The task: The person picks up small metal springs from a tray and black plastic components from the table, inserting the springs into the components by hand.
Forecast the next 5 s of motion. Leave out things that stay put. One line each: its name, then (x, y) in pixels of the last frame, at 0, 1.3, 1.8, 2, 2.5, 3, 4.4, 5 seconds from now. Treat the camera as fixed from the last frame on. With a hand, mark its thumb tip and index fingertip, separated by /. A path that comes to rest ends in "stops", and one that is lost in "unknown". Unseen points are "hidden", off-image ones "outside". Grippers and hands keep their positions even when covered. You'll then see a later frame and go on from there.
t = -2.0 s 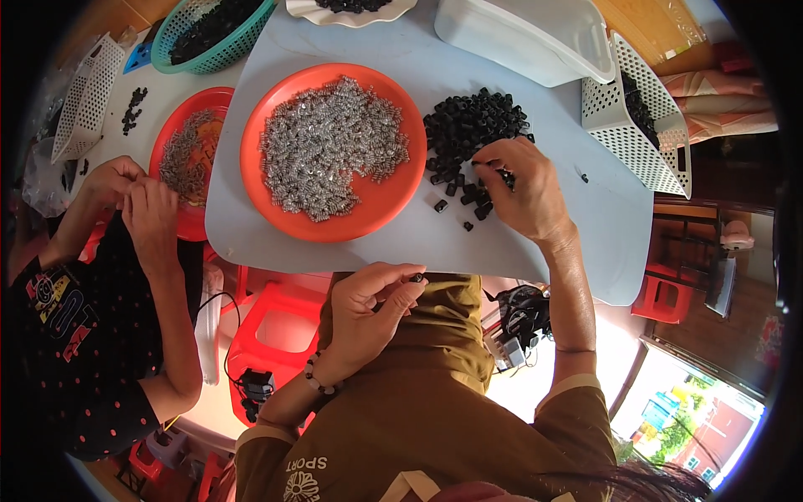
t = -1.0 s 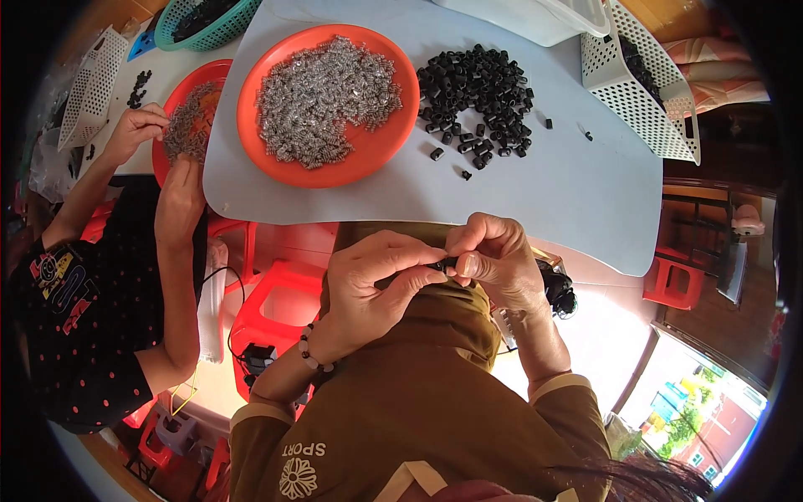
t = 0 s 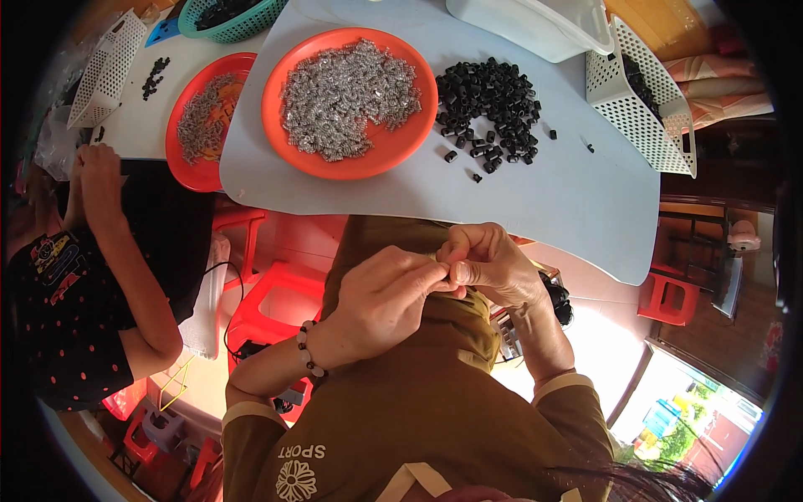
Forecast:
black plastic cap with spring: (445, 275) (425, 253) hidden hidden hidden hidden hidden hidden
black plastic component: (450, 274) (429, 253) hidden hidden hidden hidden hidden hidden
black plastic plunger: hidden hidden hidden hidden hidden hidden (507, 113) (449, 180)
left hand: (426, 273)/(443, 266) (425, 260)/(427, 215) (395, 247)/(404, 216) (396, 254)/(406, 220) (417, 253)/(430, 234) (419, 247)/(431, 231) (423, 235)/(432, 219) (420, 219)/(427, 201)
right hand: (449, 274)/(461, 268) (450, 245)/(417, 244) (644, 62)/(644, 47) (564, 81)/(558, 73) (485, 126)/(479, 116) (435, 116)/(428, 106) (511, 117)/(503, 105) (461, 177)/(455, 175)

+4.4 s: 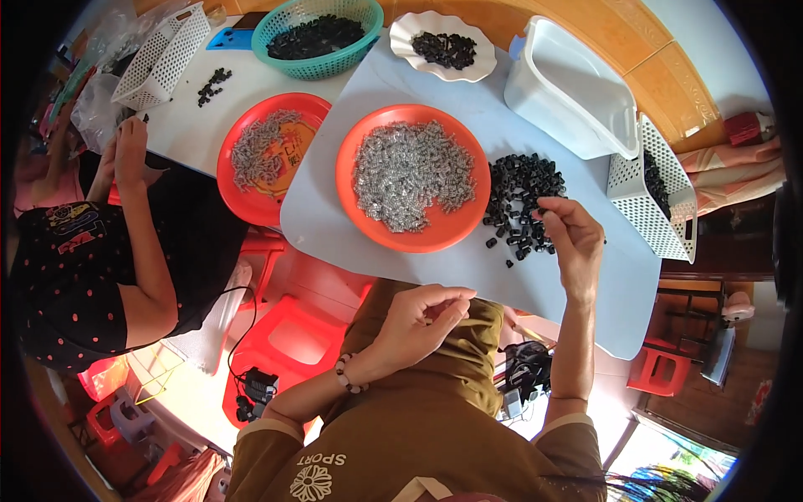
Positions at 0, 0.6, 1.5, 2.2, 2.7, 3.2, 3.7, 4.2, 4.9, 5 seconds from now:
black plastic plunger: (541, 211) (488, 264) hidden (486, 260) stops
black plastic cap: (491, 242) (491, 242) (484, 257) (427, 280) (423, 276) (423, 237) (442, 267) (466, 306) (472, 311) (473, 312)
small metal spring: hidden hidden hidden hidden hidden (446, 193) (446, 263) (467, 302) hidden hidden
left hand: (458, 307)/(465, 294) (461, 295)/(468, 280) (460, 292)/(464, 276) (429, 284)/(435, 266) (424, 284)/(434, 268) (432, 251)/(434, 226) (441, 278)/(444, 252) (467, 315)/(471, 296) (469, 322)/(477, 304) (469, 319)/(474, 302)
right hand: (542, 214)/(537, 202) (497, 263)/(492, 260) (497, 259)/(488, 245) (464, 216)/(453, 205) (450, 216)/(450, 205) (453, 195)/(451, 200) (448, 259)/(455, 253) (471, 297)/(480, 286) (481, 315)/(486, 312) (495, 297)/(503, 292)

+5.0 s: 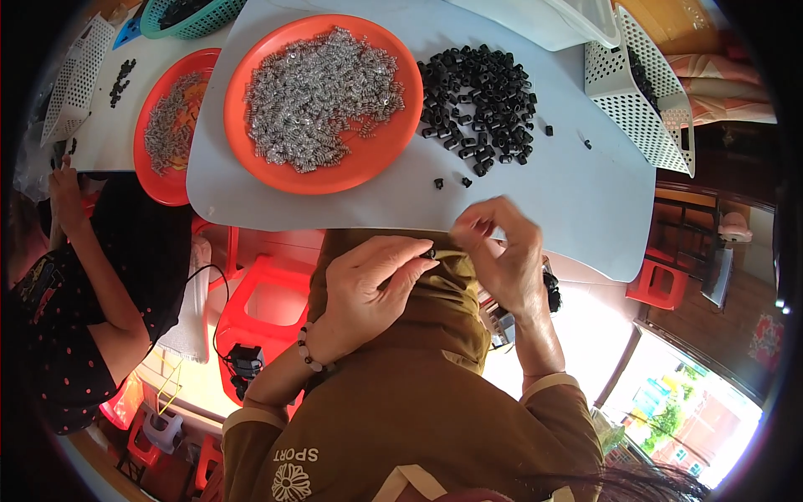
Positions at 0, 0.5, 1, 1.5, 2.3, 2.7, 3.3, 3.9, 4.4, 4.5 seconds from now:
black plastic plunger: (439, 183) (439, 183) (437, 185) (438, 254) (434, 283) (431, 291) (440, 289) hidden hidden hidden
black plastic cap: (428, 254) (416, 250) (412, 243) (419, 258) (428, 283) (429, 289) (435, 287) hidden hidden hidden
left hand: (425, 262)/(428, 241) (417, 263)/(416, 239) (412, 255)/(411, 231) (417, 269)/(416, 246) (415, 283)/(423, 273) (404, 286)/(423, 278) (424, 285)/(438, 276) (425, 234)/(436, 208) (415, 240)/(428, 220) (416, 239)/(428, 218)
right hand: (458, 230)/(467, 222) (457, 186)/(456, 176) (451, 189)/(443, 180) (445, 257)/(441, 241) (437, 284)/(441, 276) (431, 287)/(437, 282) (441, 294)/(444, 282) (661, 96)/(667, 84) (510, 151)/(512, 136) (510, 148)/(514, 138)

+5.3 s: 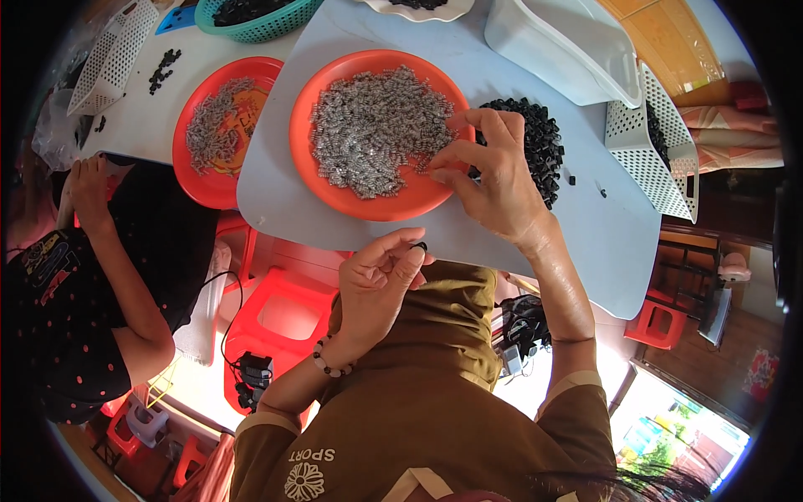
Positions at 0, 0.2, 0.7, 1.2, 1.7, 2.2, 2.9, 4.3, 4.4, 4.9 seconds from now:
black plastic cap: (419, 247) (415, 249) (406, 250) (403, 261) (429, 263) (438, 267) (442, 267) (454, 301) (453, 304) (457, 315)
small metal spring: (424, 171) (418, 169) (424, 237) (409, 260) hidden hidden hidden hidden hidden hidden
black plastic plunger: hidden hidden hidden hidden hidden (526, 184) (499, 234) (465, 304) (464, 306) (466, 316)
left hand: (418, 251)/(423, 236) (412, 253)/(417, 239) (400, 257)/(408, 237) (405, 269)/(413, 251) (422, 267)/(435, 255) (433, 269)/(445, 260) (437, 271)/(448, 257) (449, 305)/(454, 292) (448, 306)/(452, 296) (451, 317)/(459, 305)
right hand: (451, 173)/(447, 162) (440, 173)/(434, 162) (445, 233)/(443, 225) (428, 266)/(431, 248) (544, 184)/(540, 178) (534, 185)/(532, 174) (504, 228)/(497, 224) (470, 302)/(475, 302) (465, 308)/(473, 309) (474, 310)/(480, 313)

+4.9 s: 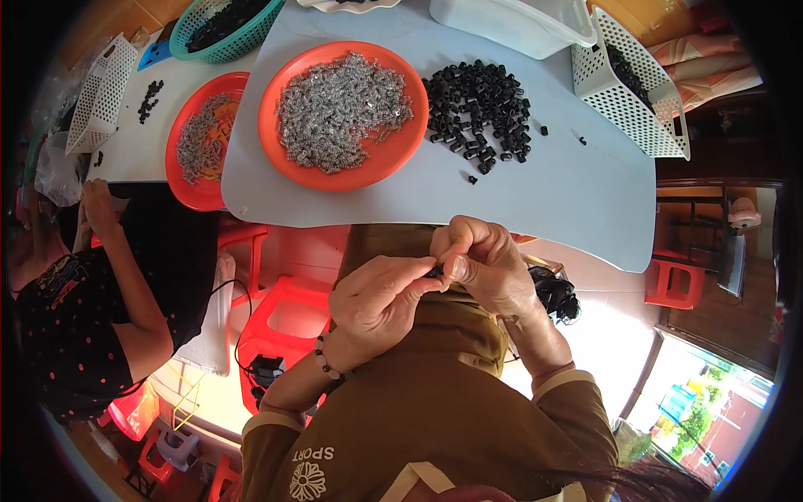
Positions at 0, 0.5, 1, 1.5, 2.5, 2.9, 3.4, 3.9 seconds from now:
black plastic cap: (433, 271) (439, 268) (439, 263) (439, 258) (438, 246) (470, 237) (504, 227) (521, 230)
black plastic plunger: (440, 270) (444, 268) (444, 262) (445, 255) (477, 244) (510, 249) (544, 251) (559, 243)
left hand: (429, 275)/(429, 258) (421, 267)/(431, 257) (419, 266)/(430, 253) (426, 264)/(434, 249) (439, 255)/(437, 239) (473, 241)/(473, 227) (506, 234)/(500, 216) (524, 234)/(518, 221)
right hand: (447, 261)/(456, 266) (447, 258)/(456, 265) (443, 254)/(452, 262) (455, 244)/(448, 249) (475, 256)/(479, 241) (510, 262)/(509, 246) (545, 261)/(544, 250) (560, 254)/(558, 242)

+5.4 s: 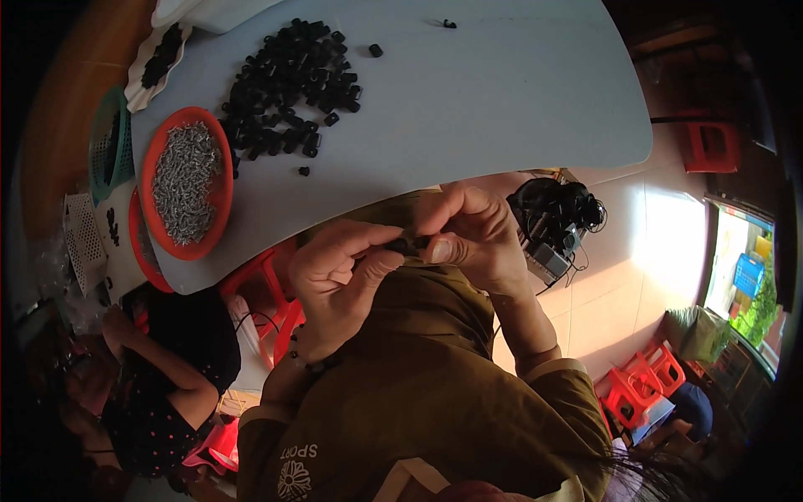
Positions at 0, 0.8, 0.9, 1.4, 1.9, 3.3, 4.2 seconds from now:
black plastic cap: (399, 245) (378, 266) (376, 268) (370, 280) (367, 295) (345, 311) (319, 287)
black plastic plunger: (422, 242) (387, 266) (385, 270) (377, 280) (374, 294) (348, 311) (323, 287)
left hand: (396, 259)/(389, 230) (375, 273)/(369, 256) (373, 275)/(367, 257) (366, 281)/(364, 270) (363, 299)/(353, 284) (327, 311)/(328, 314) (314, 285)/(296, 283)
right hand: (428, 251)/(430, 233) (391, 277)/(404, 267) (391, 280)/(401, 270) (381, 285)/(393, 283) (380, 305)/(392, 295) (354, 318)/(358, 307) (329, 292)/(307, 276)

